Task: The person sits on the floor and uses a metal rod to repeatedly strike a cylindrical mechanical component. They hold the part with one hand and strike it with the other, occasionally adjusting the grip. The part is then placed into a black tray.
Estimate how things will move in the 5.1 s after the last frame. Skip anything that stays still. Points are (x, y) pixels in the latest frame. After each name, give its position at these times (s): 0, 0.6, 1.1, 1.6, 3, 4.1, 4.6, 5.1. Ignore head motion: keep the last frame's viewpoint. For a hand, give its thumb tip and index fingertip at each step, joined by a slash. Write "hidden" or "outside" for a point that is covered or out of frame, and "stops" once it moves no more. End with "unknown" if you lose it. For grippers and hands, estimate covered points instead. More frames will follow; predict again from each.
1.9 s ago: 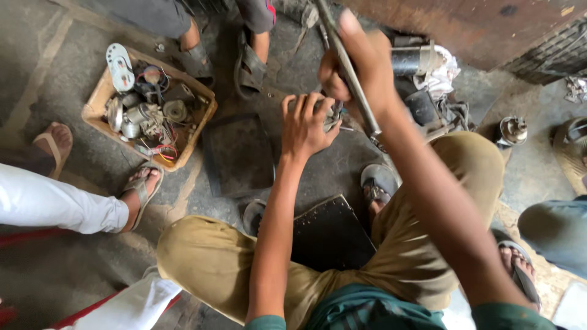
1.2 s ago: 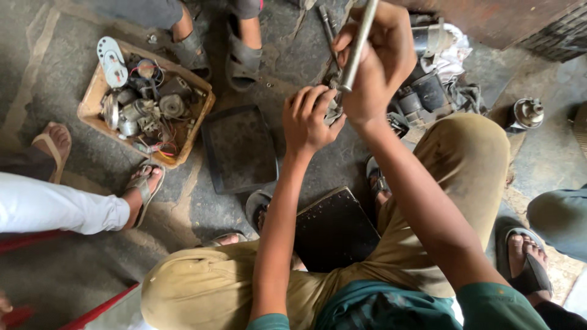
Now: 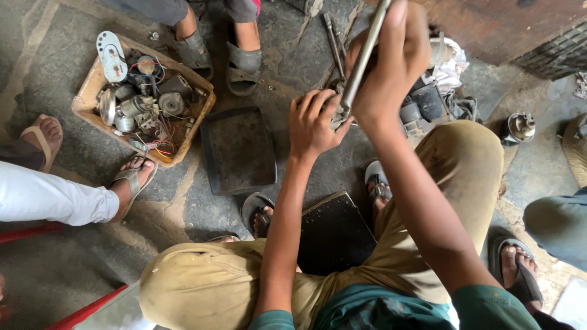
metal T-handle socket wrench: (365, 55) (365, 57) (366, 40) (368, 31) (365, 34) (371, 51) (349, 77) (369, 63)
cylindrical starter motor with grey end cap: (336, 110) (334, 113) (331, 116) (328, 115) stops
right hand: (397, 7)/(376, 23) outside/(360, 44) (336, 60)/(375, 33) (340, 62)/(377, 34) (393, 21)/(365, 38) (350, 21)/(342, 33) (340, 122)/(329, 76) (368, 24)/(359, 44)

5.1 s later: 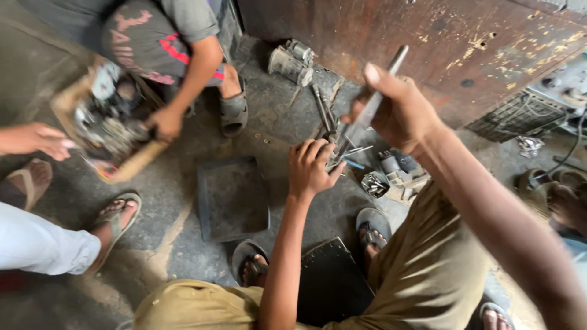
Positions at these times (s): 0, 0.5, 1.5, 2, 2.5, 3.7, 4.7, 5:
metal T-handle socket wrench: (371, 108) (372, 94) (359, 111) (380, 111) (352, 91) (348, 120) (391, 110) (373, 113)
right hand: (370, 80)/(363, 94) (354, 130)/(360, 112) (339, 150)/(341, 133) (392, 44)/(372, 102) (363, 89)/(343, 92) (369, 105)/(340, 122) (394, 125)/(383, 104) (397, 85)/(367, 114)

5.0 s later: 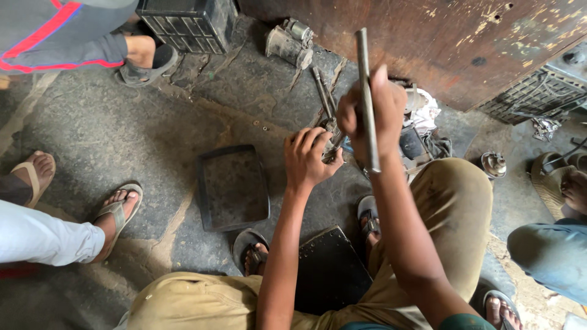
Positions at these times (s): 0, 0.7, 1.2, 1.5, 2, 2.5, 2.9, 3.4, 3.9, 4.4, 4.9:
metal T-handle socket wrench: (368, 103) (369, 95) (370, 89) (385, 87) (375, 92) (372, 93) (352, 89) (364, 83) (354, 94) (350, 90) (359, 85)
right hand: (394, 71)/(362, 103) (368, 120)/(362, 94) (355, 121)/(366, 89) (408, 71)/(376, 88) (397, 67)/(364, 90) (393, 67)/(359, 83) (365, 85)/(360, 86) (365, 99)/(369, 79) (382, 81)/(350, 93) (385, 72)/(352, 81) (386, 69)/(366, 84)

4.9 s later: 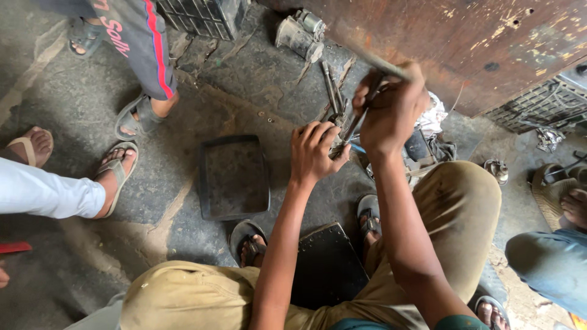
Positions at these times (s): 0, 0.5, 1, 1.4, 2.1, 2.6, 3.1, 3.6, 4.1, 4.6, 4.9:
metal T-handle socket wrench: (378, 78) (389, 75) (408, 96) (450, 138) (370, 84) (373, 81) (367, 85) (360, 87) (378, 82) (381, 78) (371, 77)
cylindrical starter motor with grey end cap: (334, 147) (335, 144) (317, 145) (317, 145) (317, 145) (317, 145) (317, 145) (333, 145) stops
left hand: (349, 144)/(338, 128) (350, 142)/(340, 125) (359, 133)/(358, 121) (363, 136)/(367, 126) (361, 134)/(354, 122) (365, 135)/(354, 123) (355, 135)/(353, 127) (353, 139)/(344, 126) (356, 147)/(336, 135) (344, 153)/(340, 137) (345, 152)/(338, 139)
right hand: (409, 62)/(385, 78) (429, 66)/(383, 76) (444, 40)/(383, 86) (387, 41)/(369, 62) (379, 96)/(364, 93) (372, 102)/(377, 87) (385, 88)/(358, 84) (369, 88)/(352, 93) (360, 102)/(372, 75) (394, 77)/(357, 83) (377, 83)/(372, 86)

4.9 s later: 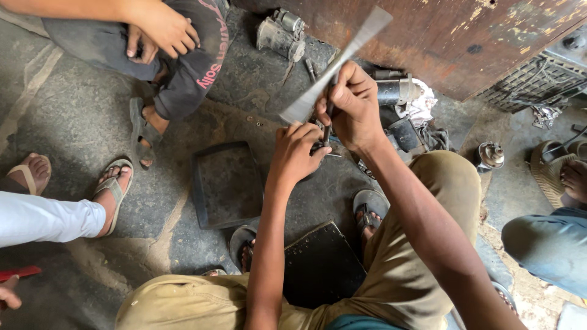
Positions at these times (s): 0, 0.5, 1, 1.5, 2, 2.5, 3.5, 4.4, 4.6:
metal T-handle socket wrench: (334, 81) (385, 58) (429, 61) (441, 59) (440, 58) (434, 58) (390, 54) (292, 73) (297, 76)
cylindrical starter motor with grey end cap: (316, 147) (314, 144) (317, 144) (297, 149) (297, 149) (297, 149) (297, 149) (297, 149) (291, 157)
left hand: (329, 152)/(321, 140) (329, 144)/(319, 145) (329, 139)/(321, 138) (330, 129)/(321, 136) (331, 125)/(320, 136) (333, 118)/(325, 136) (231, 150)/(220, 143) (289, 140)/(281, 135) (298, 141)/(281, 128)
right hand: (338, 86)/(337, 88) (402, 45)/(360, 70) (462, 48)/(430, 48) (496, 42)/(458, 42) (488, 33)/(454, 44) (475, 32)/(445, 48) (394, 46)/(372, 57) (271, 97)/(273, 81) (280, 81)/(286, 71)

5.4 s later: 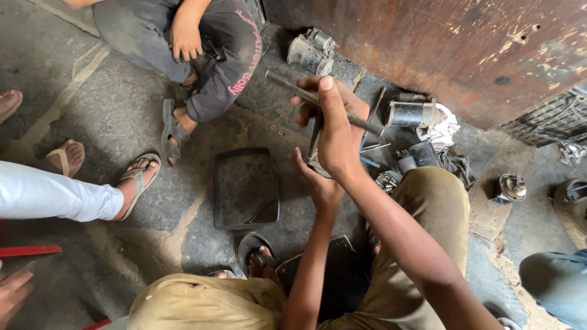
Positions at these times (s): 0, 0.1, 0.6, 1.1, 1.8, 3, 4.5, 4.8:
metal T-handle socket wrench: (321, 105) (318, 105) (317, 114) (298, 116) (319, 94) (312, 98) (311, 91) (293, 117)
left hand: (352, 153)/(290, 139) (352, 152)/(304, 133) (353, 162)/(316, 132) (355, 160)/(321, 137) (355, 161)/(317, 137) (351, 157)/(310, 127) (350, 153)/(333, 136) (359, 161)/(313, 130)
right hand: (329, 83)/(302, 88) (323, 79)/(297, 85) (298, 97)/(297, 124) (278, 61)/(289, 109) (334, 45)/(319, 102) (318, 89)/(324, 82) (290, 117)/(318, 79) (316, 62)/(292, 112)

